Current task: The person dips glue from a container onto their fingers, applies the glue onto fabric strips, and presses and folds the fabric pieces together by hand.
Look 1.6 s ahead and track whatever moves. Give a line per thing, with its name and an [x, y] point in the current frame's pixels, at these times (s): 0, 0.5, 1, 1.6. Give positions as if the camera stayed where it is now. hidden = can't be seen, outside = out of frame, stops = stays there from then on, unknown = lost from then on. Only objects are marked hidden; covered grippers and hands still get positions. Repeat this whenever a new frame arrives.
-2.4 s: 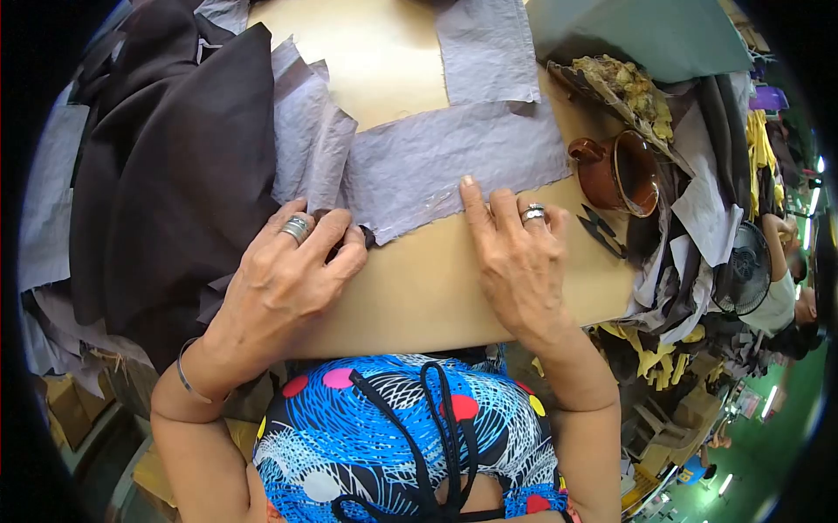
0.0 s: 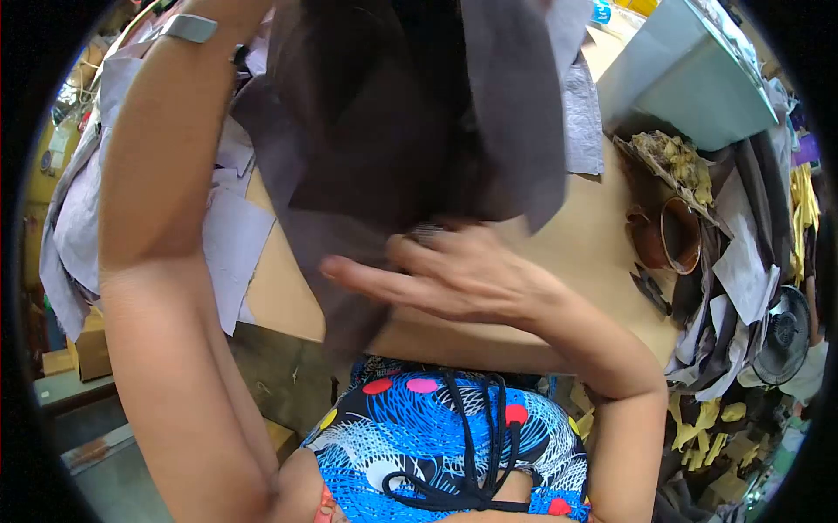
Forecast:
dark brown fabric piece with attached lavender strips: hidden hidden [475, 124] [453, 137]

